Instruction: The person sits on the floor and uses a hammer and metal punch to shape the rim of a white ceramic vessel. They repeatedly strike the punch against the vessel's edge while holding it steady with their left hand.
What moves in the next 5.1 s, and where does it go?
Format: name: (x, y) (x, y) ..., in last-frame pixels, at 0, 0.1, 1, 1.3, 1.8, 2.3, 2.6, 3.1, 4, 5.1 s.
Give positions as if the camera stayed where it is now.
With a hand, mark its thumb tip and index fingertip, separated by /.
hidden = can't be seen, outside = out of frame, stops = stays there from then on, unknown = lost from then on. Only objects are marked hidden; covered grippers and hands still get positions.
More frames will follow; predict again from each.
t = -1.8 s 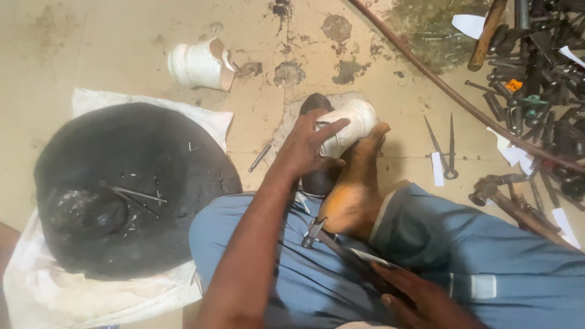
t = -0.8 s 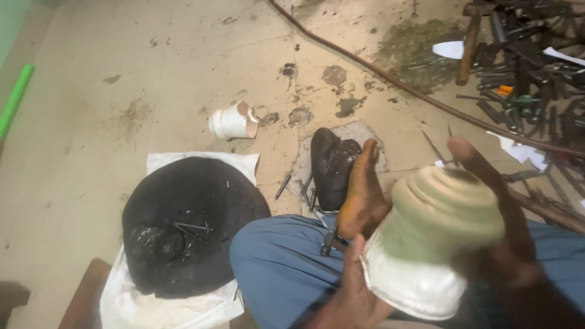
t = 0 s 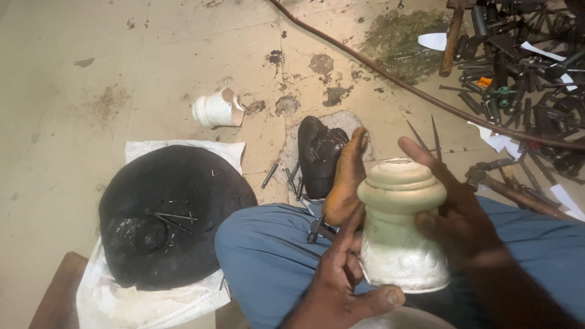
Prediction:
white embossed vessel: (403, 227) (401, 227) (381, 235) (380, 237) (380, 237) (381, 238) (375, 239) (379, 248) (380, 232) (325, 136)
left hand: (400, 294)/(369, 205) (394, 292)/(367, 204) (409, 287)/(356, 199) (412, 289)/(347, 201) (416, 295)/(333, 203) (402, 290)/(345, 209) (377, 287)/(349, 211) (374, 300)/(351, 208) (345, 258)/(320, 199) (282, 141)/(283, 134)
right hand: (417, 215)/(404, 150) (425, 216)/(406, 149) (407, 208)/(381, 174) (410, 203)/(384, 172) (407, 200)/(380, 168) (398, 205)/(380, 177) (392, 214)/(373, 180) (403, 216)/(384, 184) (392, 227)/(388, 200) (308, 144)/(282, 115)

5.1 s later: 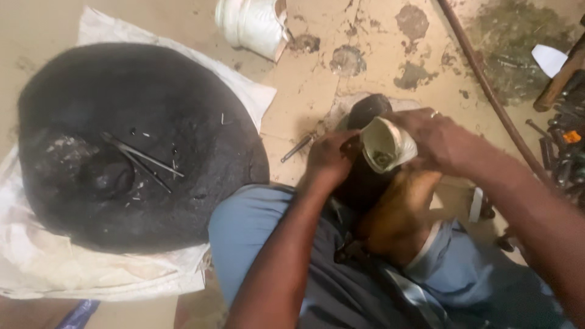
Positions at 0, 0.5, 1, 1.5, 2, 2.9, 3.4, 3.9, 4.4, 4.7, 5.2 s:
white embossed vessel: (388, 144) (378, 142) (387, 143) (387, 140) (387, 137) (402, 138) stops
small dark-handled hammer: (375, 270) (375, 270) (375, 270) (375, 270) (375, 270) (375, 270) (383, 292) (379, 289) (453, 248) (459, 268) (485, 245)
metal punch: hidden hidden hidden hidden hidden hidden hidden hidden (297, 134) (328, 170) (309, 177)
left hand: (356, 145)/(358, 134) (358, 139)/(355, 127) (364, 143)/(358, 133) (353, 140)/(349, 128) (355, 140)/(348, 127) (334, 118)/(333, 110) (288, 144)/(291, 139) (325, 161)/(323, 165) (309, 146)/(304, 146) (304, 172)/(306, 165) (338, 154)/(338, 153)
right hand: (403, 174)/(381, 112) (404, 137)/(384, 108) (416, 131)/(385, 105) (429, 133)/(421, 127) (428, 133)/(428, 127) (436, 149)/(417, 112) outside/(403, 298) outside/(397, 301) (467, 310)/(468, 281) (466, 318)/(469, 293) (486, 306)/(493, 276)

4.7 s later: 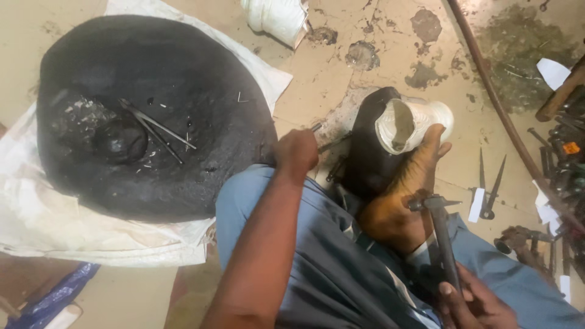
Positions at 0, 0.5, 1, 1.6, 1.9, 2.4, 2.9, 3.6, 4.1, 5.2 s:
small dark-handled hammer: (443, 240) (467, 217) (462, 164) (412, 142) (406, 141) (394, 137) (426, 123) (407, 134) (392, 136) (398, 130)
metal punch: (331, 144) (314, 145) (290, 145) stops
metal punch: hidden hidden (370, 113) (381, 112) (380, 117) (376, 118) (378, 112) (377, 123) stops
left hand: (306, 147)/(308, 141) (339, 134)/(339, 133) (375, 118)/(372, 107) (371, 106)/(382, 104) (374, 112)/(382, 105) (369, 114)/(379, 110) (374, 120)/(374, 117) (368, 118)/(377, 113) (375, 121)/(370, 120) (378, 114)/(373, 120)
right hand: (446, 285)/(450, 265) (465, 273)/(473, 248) (474, 222)/(486, 189) (430, 193)/(440, 167) (429, 188)/(432, 169) (434, 194)/(437, 169) (433, 191)/(433, 173) (437, 187)/(443, 159) (426, 181)/(426, 160) (433, 179)/(434, 155)

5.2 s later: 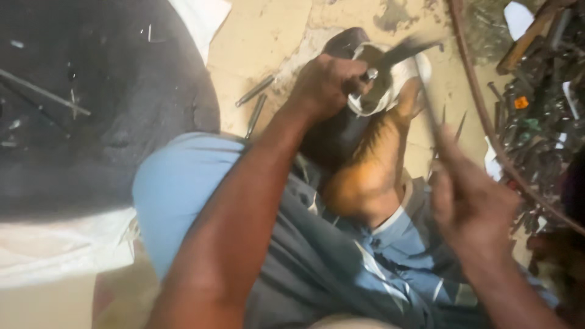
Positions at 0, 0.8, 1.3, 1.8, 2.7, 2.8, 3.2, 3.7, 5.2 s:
white embossed vessel: (386, 79) (386, 79) (386, 79) (386, 79) (388, 79) (386, 75) (373, 81) (372, 79) (382, 78)
small dark-handled hammer: (425, 91) (422, 88) (408, 83) (427, 189) (479, 220) (484, 217) (508, 218) (544, 230) (551, 251)
metal punch: (368, 75) (364, 75) (365, 67) (259, 78) (215, 73) stops
left hand: (373, 61)/(363, 69) (369, 70)/(364, 68) (369, 61)/(369, 63) (254, 80)/(254, 74) (373, 47)/(377, 32) (369, 44)/(368, 43) (362, 44)/(371, 33) (360, 52)/(372, 40) (262, 101)/(265, 103)
right hand: (444, 159)/(454, 127) (446, 151)/(455, 116) (453, 145)/(453, 134) (441, 250)/(446, 214) (465, 285)/(466, 262) (466, 281)/(468, 258) (477, 287)/(481, 258) (500, 290)/(500, 268) (532, 259)/(514, 264)

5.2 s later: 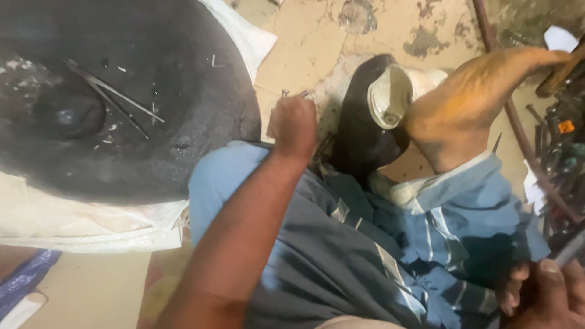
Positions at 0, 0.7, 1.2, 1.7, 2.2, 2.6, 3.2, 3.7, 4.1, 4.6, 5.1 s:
small dark-handled hammer: (567, 253) (478, 129) (461, 110) (426, 114) (516, 92) (420, 113) (429, 113) (424, 116) (448, 129) (494, 121) (435, 110)
metal punch: hidden (395, 87) (395, 91) (395, 92) (398, 92) (390, 92) (395, 94) (395, 94) (400, 98) (400, 84) (402, 87)
left hand: (298, 111)/(301, 113) (392, 89)/(393, 89) (394, 97)/(387, 94) (389, 95)/(386, 93) (387, 103)/(385, 105) (391, 91)/(389, 89) (396, 89)/(389, 92) (390, 88)/(388, 94) (388, 89)/(392, 87) (386, 89)/(396, 78) (392, 89)/(392, 88)
right hand: (548, 261)/(531, 265) (492, 202)/(516, 158) (468, 176)/(479, 150) (464, 192)/(473, 154) (486, 174)/(472, 155) (450, 184)/(456, 156) (450, 183)/(459, 148) (449, 188)/(461, 156) (448, 189)/(463, 160) (474, 185)/(504, 159) (448, 181)/(460, 150)

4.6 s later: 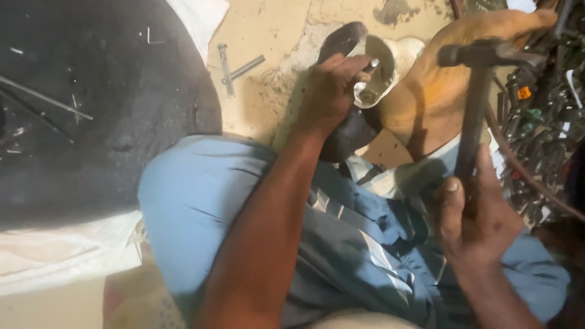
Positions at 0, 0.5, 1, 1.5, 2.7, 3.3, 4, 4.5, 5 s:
small dark-handled hammer: (474, 108) (413, 97) (401, 97) (402, 96) (420, 91) (480, 86) (417, 105) (419, 107) (440, 103)
metal punch: (370, 67) (371, 70) (367, 70) (364, 70) (366, 77) (370, 69) (359, 82) (365, 78) (366, 83)
left hand: (356, 74)/(367, 61) (362, 74)/(362, 72) (367, 70)/(359, 70) (363, 74)/(364, 68) (361, 71)/(362, 63) (361, 77)/(360, 69) (363, 74)/(367, 64) (366, 68)/(373, 58) (367, 73)/(372, 60)
right hand: (456, 177)/(486, 149) (428, 174)/(442, 142) (428, 172)/(439, 138) (432, 174)/(441, 138) (437, 163)/(448, 126) (452, 169)/(473, 128) (441, 158)/(450, 123) (437, 160)/(450, 125) (448, 163)/(464, 131)

